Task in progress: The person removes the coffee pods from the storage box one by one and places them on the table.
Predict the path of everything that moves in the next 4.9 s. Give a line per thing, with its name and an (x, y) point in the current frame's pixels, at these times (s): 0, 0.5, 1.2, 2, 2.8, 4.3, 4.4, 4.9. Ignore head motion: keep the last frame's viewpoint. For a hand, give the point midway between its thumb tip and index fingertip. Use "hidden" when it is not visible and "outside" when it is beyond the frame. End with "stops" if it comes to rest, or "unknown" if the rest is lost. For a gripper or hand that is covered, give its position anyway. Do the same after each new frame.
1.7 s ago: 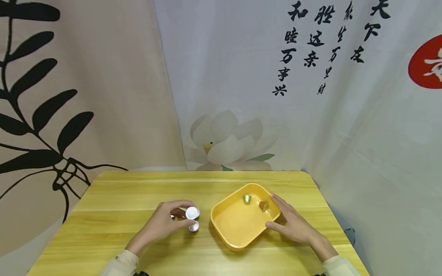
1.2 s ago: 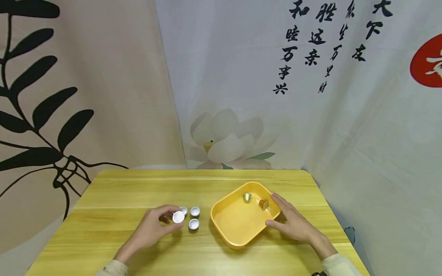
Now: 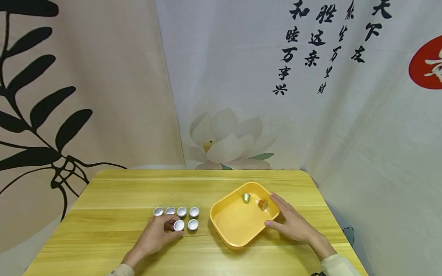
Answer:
left hand: (179, 230) (179, 230) (179, 228) (179, 228) (169, 226) (221, 204) (224, 203) (237, 199)

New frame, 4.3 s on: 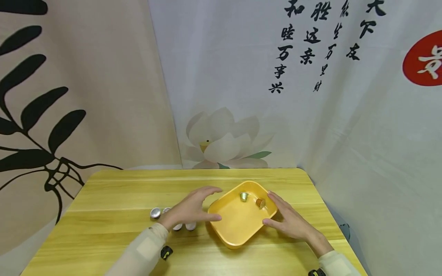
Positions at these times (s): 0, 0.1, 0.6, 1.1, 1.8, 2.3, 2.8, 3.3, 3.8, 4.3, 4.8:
green coffee pod: (244, 196) (244, 196) (244, 196) (244, 196) (244, 196) (244, 196) (241, 199) (241, 199) (242, 195) (237, 187) (227, 185)
left hand: (218, 203) (221, 202) (234, 198) (241, 197) (244, 198) (242, 199) (240, 201) (239, 203) (241, 198) (236, 189) (226, 188)

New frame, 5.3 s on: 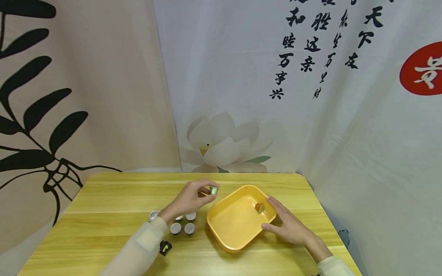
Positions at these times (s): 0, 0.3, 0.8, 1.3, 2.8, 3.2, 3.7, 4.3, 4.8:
green coffee pod: (214, 190) (205, 194) (195, 201) (186, 207) (161, 226) stops
left hand: (214, 192) (205, 196) (195, 203) (185, 207) (161, 227) stops

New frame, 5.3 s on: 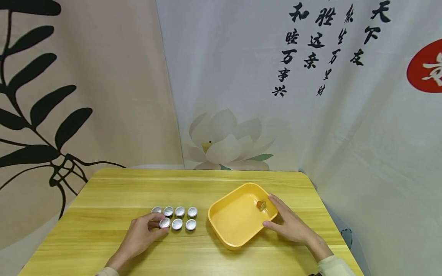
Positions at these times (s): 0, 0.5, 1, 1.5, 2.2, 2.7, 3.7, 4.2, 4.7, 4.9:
left hand: (164, 224) (162, 226) (158, 219) (176, 208) (212, 198) (238, 195) (257, 201) (258, 204) stops

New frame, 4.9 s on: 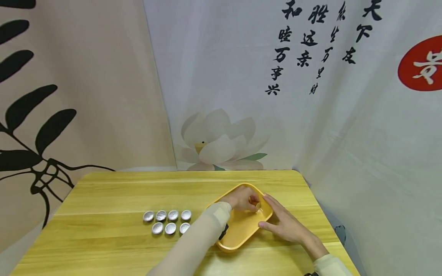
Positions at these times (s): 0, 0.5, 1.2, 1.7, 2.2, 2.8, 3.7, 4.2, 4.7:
orange coffee pod: (256, 205) (256, 205) (254, 202) (254, 202) (253, 202) (240, 201) (210, 204) (190, 209) (169, 212)
left hand: (253, 207) (252, 208) (252, 205) (251, 202) (250, 204) (239, 202) (208, 207) (189, 211) (167, 213)

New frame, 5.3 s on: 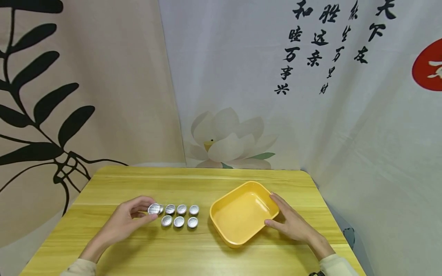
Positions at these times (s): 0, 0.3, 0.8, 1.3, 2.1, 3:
orange coffee pod: (154, 209) (153, 214) (152, 219) stops
left hand: (154, 209) (152, 214) (152, 219) stops

